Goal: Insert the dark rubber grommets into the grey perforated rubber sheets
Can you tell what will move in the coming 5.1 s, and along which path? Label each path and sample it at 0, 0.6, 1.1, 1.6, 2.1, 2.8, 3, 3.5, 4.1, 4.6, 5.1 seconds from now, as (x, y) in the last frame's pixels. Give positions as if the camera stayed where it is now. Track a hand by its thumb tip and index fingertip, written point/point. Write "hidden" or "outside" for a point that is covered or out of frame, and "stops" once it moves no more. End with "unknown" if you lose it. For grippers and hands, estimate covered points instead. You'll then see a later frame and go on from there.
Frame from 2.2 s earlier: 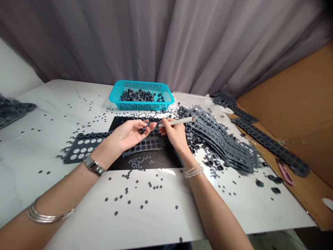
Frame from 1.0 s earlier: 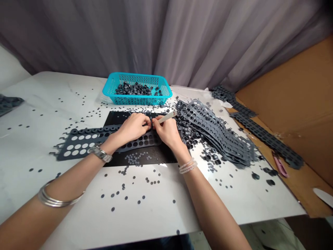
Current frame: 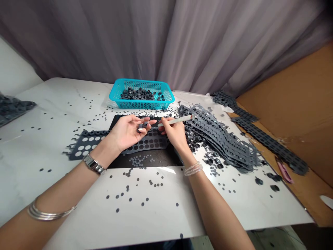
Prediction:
white craft knife: (175, 121) (170, 123) (168, 122) (178, 121) (176, 123) (167, 125) (166, 125) (166, 123) (173, 122) (163, 124) (163, 124)
grey perforated rubber sheet: (124, 144) (123, 143) (126, 143) (130, 142) (130, 142) (126, 141) (126, 142) (130, 139) (130, 143) (129, 141) (130, 140)
handful of dark rubber grommets: (143, 126) (137, 125) (131, 125) (137, 126) hidden hidden hidden hidden hidden hidden hidden
handful of dark rubber grommets: hidden hidden hidden hidden hidden hidden (149, 126) (138, 113) (142, 119) (139, 120) (136, 122)
left hand: (143, 120)/(146, 118) (149, 127)/(152, 126) (144, 117)/(142, 118) (141, 119)/(143, 117) (128, 61)/(129, 72) (147, 129)/(149, 127) (148, 129)/(149, 130) (139, 115)/(139, 114) (139, 121)/(141, 115) (144, 129)/(146, 127) (138, 114)/(136, 115)
right hand: (162, 118)/(159, 124) (156, 122)/(154, 129) (156, 122)/(154, 129) (165, 117)/(161, 122) (162, 119)/(159, 126) (154, 123)/(153, 131) (153, 123)/(152, 131) (154, 121)/(152, 129) (160, 117)/(156, 123) (150, 123)/(149, 131) (151, 123)/(149, 130)

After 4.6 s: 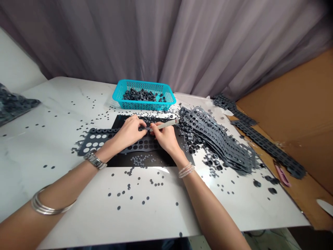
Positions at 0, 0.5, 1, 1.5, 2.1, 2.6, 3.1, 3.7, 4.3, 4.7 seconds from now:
white craft knife: (164, 125) (164, 125) (170, 124) (163, 126) (174, 124) (173, 124) (163, 126) (166, 127) stops
grey perforated rubber sheet: (130, 141) (131, 139) (133, 142) (131, 143) (136, 141) stops
handful of dark rubber grommets: (141, 121) (138, 122) (135, 124) (132, 123) (128, 121) (131, 122) (127, 123) (123, 124) (129, 107) hidden
left hand: (146, 129)/(147, 127) (140, 115)/(139, 115) (140, 119)/(140, 116) (144, 130)/(146, 128) (133, 116)/(131, 115) (132, 117)/(137, 111) (143, 130)/(145, 127) (131, 114)/(130, 112) (131, 100)/(134, 96) (130, 60)/(135, 72)
right hand: (152, 123)/(150, 131) (152, 124)/(150, 130) (155, 121)/(154, 125) (149, 125)/(149, 131) (159, 120)/(157, 128) (158, 119)/(156, 127) (148, 125)/(147, 131) (152, 122)/(151, 130) (156, 122)/(155, 130) (155, 123)/(154, 130)

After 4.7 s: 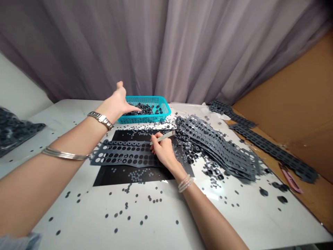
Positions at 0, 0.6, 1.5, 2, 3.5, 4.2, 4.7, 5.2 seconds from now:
white craft knife: (164, 137) (157, 139) (162, 137) (162, 136) (162, 138) (148, 147) (185, 141) (153, 133)
grey perforated rubber sheet: (135, 154) (136, 155) (135, 155) (135, 155) (137, 155) (140, 154) (146, 152) (143, 154)
handful of dark rubber grommets: hidden (140, 143) (131, 132) (131, 132) hidden hidden hidden hidden
left hand: (126, 81)/(132, 90) (139, 144)/(142, 142) (128, 133)/(130, 129) (127, 130)/(130, 131) (138, 138)/(141, 137) (134, 144)/(138, 140) stops
right hand: (152, 136)/(152, 143) (144, 138)/(145, 145) (148, 134)/(147, 141) (148, 134)/(147, 141) (147, 132)/(144, 135) (141, 141)/(144, 144) (177, 128)/(178, 131) (140, 133)/(140, 139)

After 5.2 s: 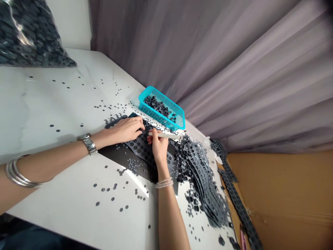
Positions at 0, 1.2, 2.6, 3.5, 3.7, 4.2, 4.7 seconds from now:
white craft knife: (164, 135) (167, 139) (158, 134) (164, 129) (161, 131) (157, 129) (163, 131)
left hand: (141, 130)/(143, 131) (143, 119)/(140, 119) (141, 132)/(142, 135) (138, 114)/(140, 111) (140, 120)/(142, 120) (138, 129)/(139, 131) (137, 115)/(136, 112)
right hand: (154, 128)/(149, 132) (157, 130)/(151, 133) (148, 129)/(144, 135) (155, 121)/(149, 125) (150, 124)/(144, 128) (146, 125)/(141, 131) (154, 123)/(147, 126)

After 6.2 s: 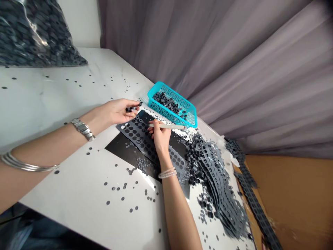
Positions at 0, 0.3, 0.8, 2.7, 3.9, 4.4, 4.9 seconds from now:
white craft knife: (168, 126) (173, 130) (185, 135) (161, 118) (172, 124) (203, 120) (186, 119)
grey perforated rubber sheet: (151, 145) (151, 145) (151, 145) (152, 149) (157, 149) stops
left hand: (141, 105)/(137, 102) (146, 109)/(141, 108) (142, 110)/(146, 108) (140, 122)/(144, 123) (144, 102)/(140, 106) (162, 117)/(157, 118) (157, 114)/(160, 117)
right hand: (156, 119)/(150, 123) (162, 116)/(156, 116) (186, 129)/(186, 131) (150, 114)/(143, 121) (161, 117)/(155, 123) (191, 107)/(182, 110) (176, 107)/(169, 113)

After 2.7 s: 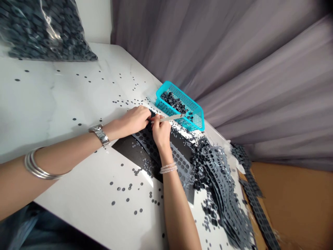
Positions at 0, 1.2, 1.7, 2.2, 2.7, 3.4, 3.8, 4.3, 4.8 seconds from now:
white craft knife: (168, 119) (179, 126) (214, 125) (195, 122) (169, 119) (167, 118) (170, 120) (168, 119) (163, 119)
left hand: (147, 121)/(150, 123) (153, 101)/(147, 105) (169, 118)/(164, 118) (165, 115)/(167, 117) (146, 118)/(150, 116) (146, 116)/(145, 118) (146, 117)/(147, 116) (147, 118)/(148, 116) (147, 117)/(147, 120)
right hand: (157, 113)/(150, 121) (168, 118)/(161, 124) (202, 109)/(192, 112) (185, 109)/(177, 114) (158, 113)/(153, 121) (155, 113)/(153, 122) (158, 112)/(153, 118) (155, 113)/(152, 119) (153, 114)/(150, 120)

